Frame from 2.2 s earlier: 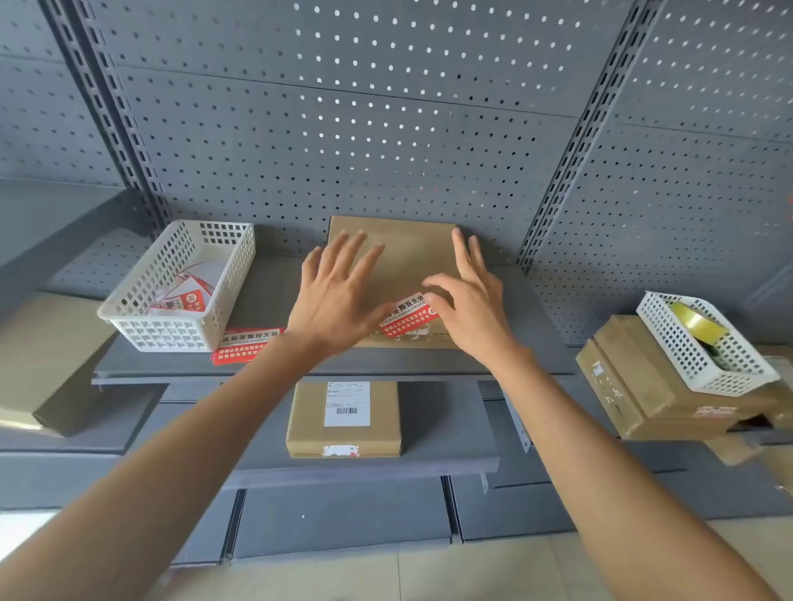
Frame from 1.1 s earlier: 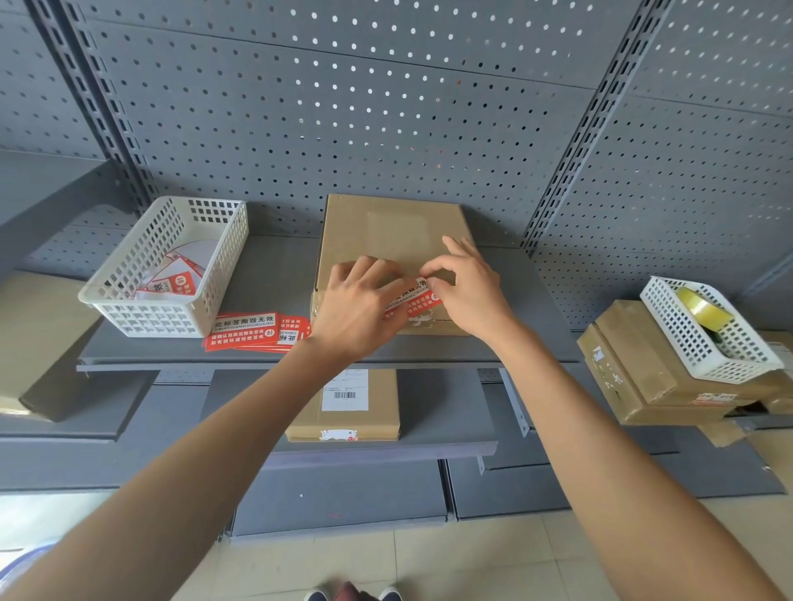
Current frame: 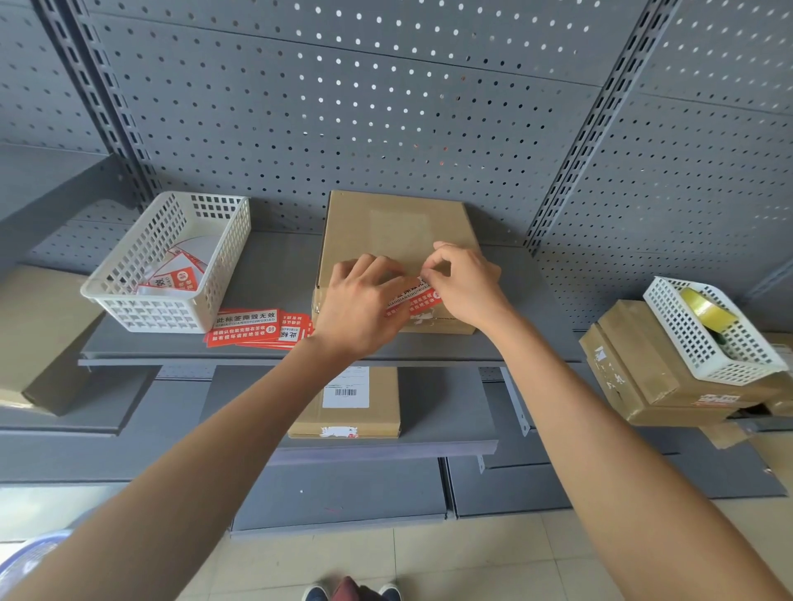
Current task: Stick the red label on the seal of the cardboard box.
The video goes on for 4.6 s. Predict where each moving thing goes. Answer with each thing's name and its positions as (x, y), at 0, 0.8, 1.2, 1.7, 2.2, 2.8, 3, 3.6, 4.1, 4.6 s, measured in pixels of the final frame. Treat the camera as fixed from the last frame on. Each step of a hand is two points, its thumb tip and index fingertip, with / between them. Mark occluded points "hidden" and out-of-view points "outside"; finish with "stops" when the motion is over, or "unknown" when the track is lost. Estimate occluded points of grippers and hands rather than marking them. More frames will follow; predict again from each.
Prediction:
left hand: (404, 305)/(408, 284) (416, 270)/(417, 273) (415, 267)/(414, 271) (417, 267)/(417, 271) (406, 272)/(406, 260) (410, 272)/(404, 269) (405, 281)/(401, 274) (402, 279)/(402, 277) (434, 281)/(434, 280) (434, 281)/(431, 284)
right hand: (424, 269)/(421, 273) (430, 265)/(425, 271) (433, 276)/(432, 283) (435, 275)/(435, 284) (424, 276)/(427, 281) (428, 274)/(430, 279) (429, 272)/(431, 278) (441, 291)/(442, 292) (439, 291)/(441, 297) (441, 297)/(449, 297)

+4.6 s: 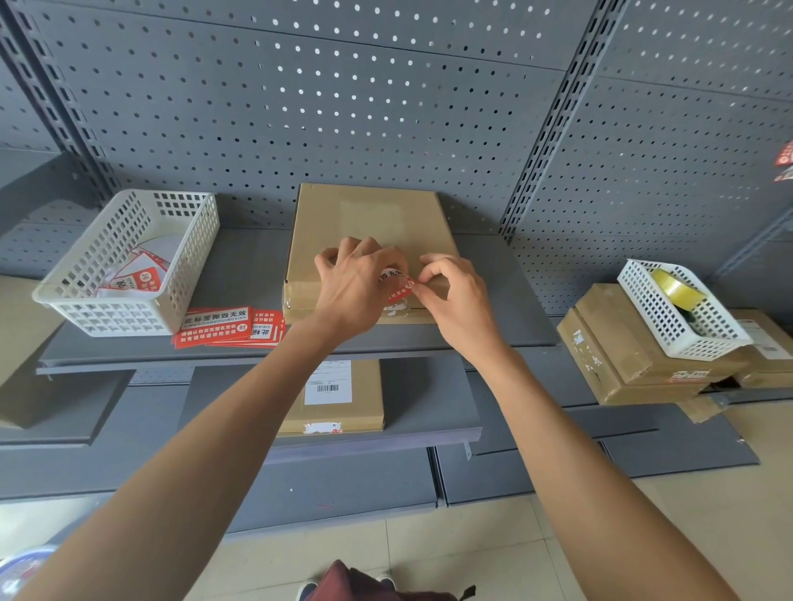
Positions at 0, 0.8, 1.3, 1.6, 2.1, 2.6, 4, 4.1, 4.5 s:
red and white label: (395, 285) (394, 288) (394, 287) (388, 287) (383, 295) (381, 294) (372, 298) stops
left hand: (405, 271)/(403, 274) (402, 273)/(402, 275) (399, 273)/(403, 273) (389, 277)/(391, 259) (380, 274)/(384, 276) (362, 286)/(361, 283) (350, 288)/(350, 284) stops
right hand: (413, 287)/(421, 287) (410, 291)/(418, 290) (407, 293)/(417, 298) (409, 291)/(417, 297) (396, 284)/(402, 275) (399, 278)/(401, 279) (379, 283)/(376, 286) stops

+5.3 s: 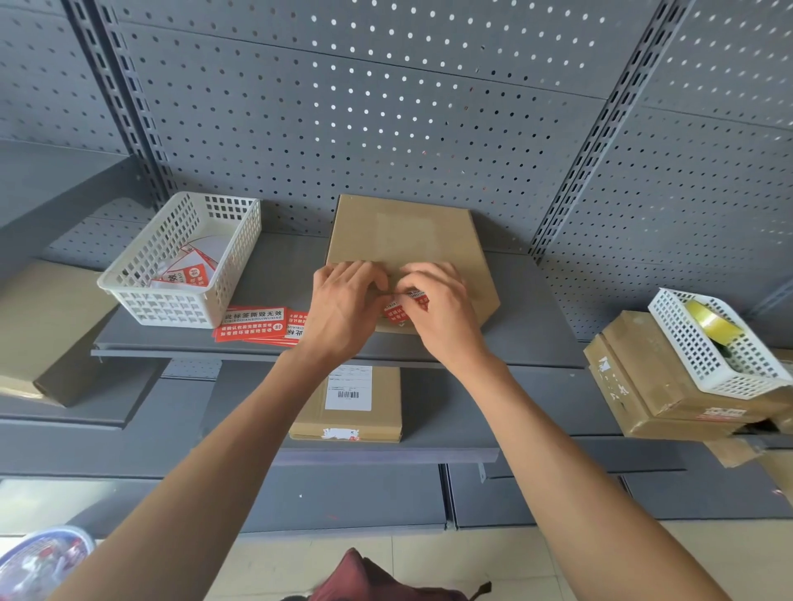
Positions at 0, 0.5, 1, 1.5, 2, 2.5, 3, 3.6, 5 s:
left hand: (385, 297)/(378, 289) (381, 306)/(375, 304) (383, 305)/(374, 303) (387, 309)/(376, 312) (389, 309)/(376, 312) (400, 305)/(394, 298) (401, 304)/(395, 298) (399, 303)/(393, 296) (401, 305)/(398, 305)
right hand: (400, 296)/(400, 296) (402, 296)/(401, 297) (397, 302)/(397, 303) (407, 298)/(402, 275) (420, 295)/(415, 299) (419, 295)/(417, 301) (425, 300)/(422, 288) (427, 299)/(428, 302) (436, 309)/(438, 307)

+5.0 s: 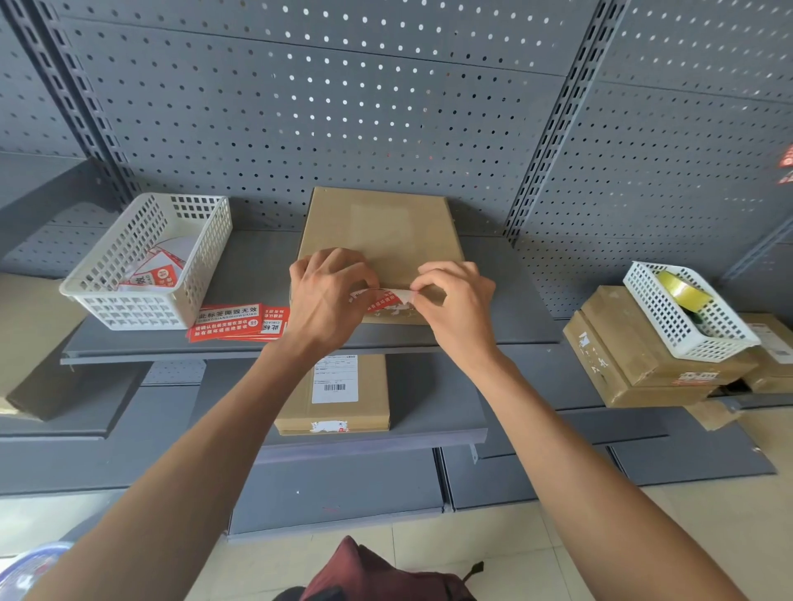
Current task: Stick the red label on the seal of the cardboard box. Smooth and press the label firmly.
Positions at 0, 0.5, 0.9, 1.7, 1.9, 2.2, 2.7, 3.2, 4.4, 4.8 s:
red and white label: (384, 300) (386, 297) (384, 297) (383, 302) (385, 305) (387, 312) (389, 316) (382, 325) (390, 295) (386, 304)
left hand: (374, 292)/(371, 292) (376, 290)/(371, 288) (366, 293)/(360, 289) (361, 300)/(355, 300) (359, 303)/(354, 303) (353, 309)/(354, 309) (361, 312)/(354, 314) (360, 315)/(355, 314) (364, 295)/(359, 299) (362, 305)/(356, 303)
right hand: (410, 294)/(411, 292) (408, 292)/(413, 296) (409, 290)/(412, 294) (409, 300)/(412, 303) (409, 304)/(412, 306) (410, 313)/(411, 314) (410, 318)/(410, 317) (407, 323)/(415, 325) (419, 291)/(420, 290) (412, 301)/(413, 299)

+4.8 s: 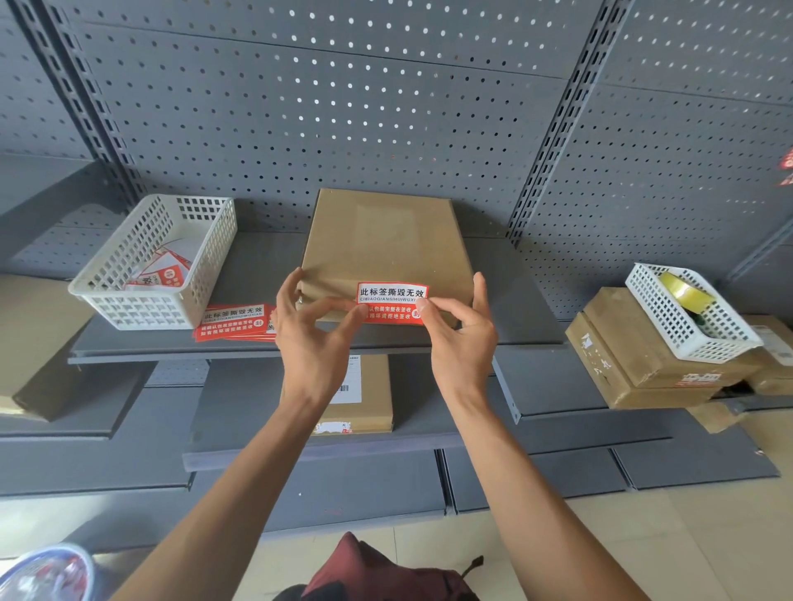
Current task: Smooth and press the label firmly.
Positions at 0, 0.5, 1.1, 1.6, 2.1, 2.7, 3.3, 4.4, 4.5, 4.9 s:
large flat cardboard box: (385, 254) (389, 245) (393, 228) (391, 214) (394, 215) stops
red and white label: (392, 304) (398, 281) (400, 238) (398, 220) (399, 218) (401, 219) (402, 220) (399, 218) (398, 219) (406, 218)
left hand: (368, 304)/(362, 303) (374, 287)/(370, 287) (368, 237)/(368, 251) (366, 218)/(366, 232) (370, 213)/(369, 230) (373, 211)/(367, 230) (381, 207)/(363, 213) (370, 189)/(359, 198) (363, 191)/(361, 196) (384, 182)/(365, 192)
right hand: (417, 301)/(418, 299) (426, 279)/(424, 283) (432, 240)/(430, 246) (430, 221)/(427, 231) (430, 214)/(429, 225) (429, 215)/(431, 228) (416, 202)/(454, 181) (428, 189)/(448, 179) (432, 191)/(446, 181) (444, 189)/(449, 178)

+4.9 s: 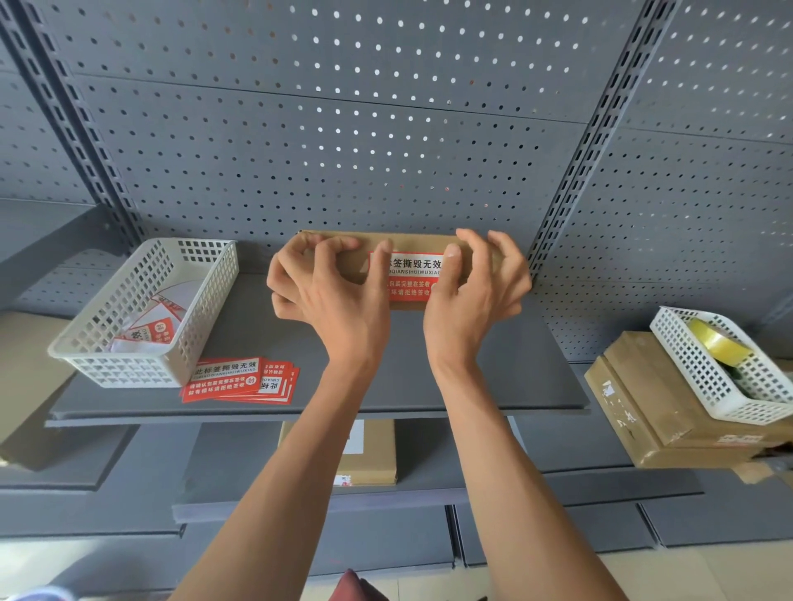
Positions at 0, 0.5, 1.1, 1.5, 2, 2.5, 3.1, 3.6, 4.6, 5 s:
large flat cardboard box: (403, 269) (401, 266) (403, 263) (402, 258) (404, 251) stops
red and white label: (410, 278) (406, 274) (406, 271) (407, 263) (407, 255) stops
left hand: (386, 241)/(365, 250) (389, 257)/(363, 249) (366, 251)/(362, 247) (404, 258)/(363, 239) (379, 250)/(361, 230) (402, 252)/(364, 225) (371, 257)/(362, 223) (401, 219)/(358, 230) (368, 230)/(361, 212) (375, 258)/(362, 215)
right hand: (452, 247)/(457, 234) (420, 254)/(458, 233) (455, 259)/(461, 229) (412, 253)/(461, 223) (450, 248)/(461, 221) (408, 249)/(460, 213) (445, 251)/(463, 218) (413, 218)/(457, 227) (445, 232)/(460, 234) (443, 254)/(461, 229)

